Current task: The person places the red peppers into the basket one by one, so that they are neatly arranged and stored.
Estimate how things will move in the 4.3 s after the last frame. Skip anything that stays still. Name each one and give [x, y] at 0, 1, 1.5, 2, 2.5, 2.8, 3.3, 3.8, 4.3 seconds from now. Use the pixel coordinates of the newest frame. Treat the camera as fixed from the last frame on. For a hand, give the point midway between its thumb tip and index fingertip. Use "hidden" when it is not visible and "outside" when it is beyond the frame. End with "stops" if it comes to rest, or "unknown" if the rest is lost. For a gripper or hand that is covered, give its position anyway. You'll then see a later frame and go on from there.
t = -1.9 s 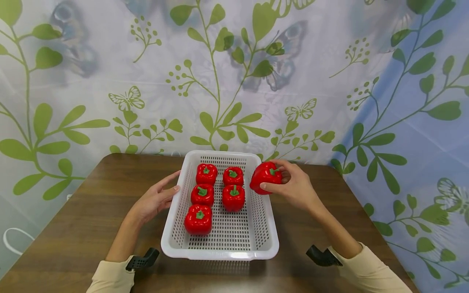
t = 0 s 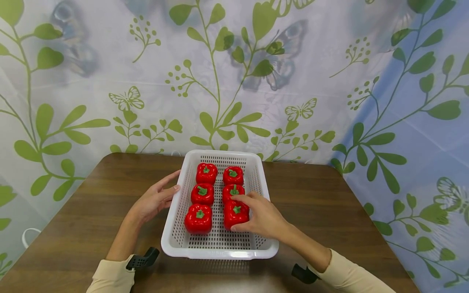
right hand: [234, 214] [233, 216] [233, 216] [233, 216] [233, 215] [233, 216] [235, 207] [258, 180] [272, 175]

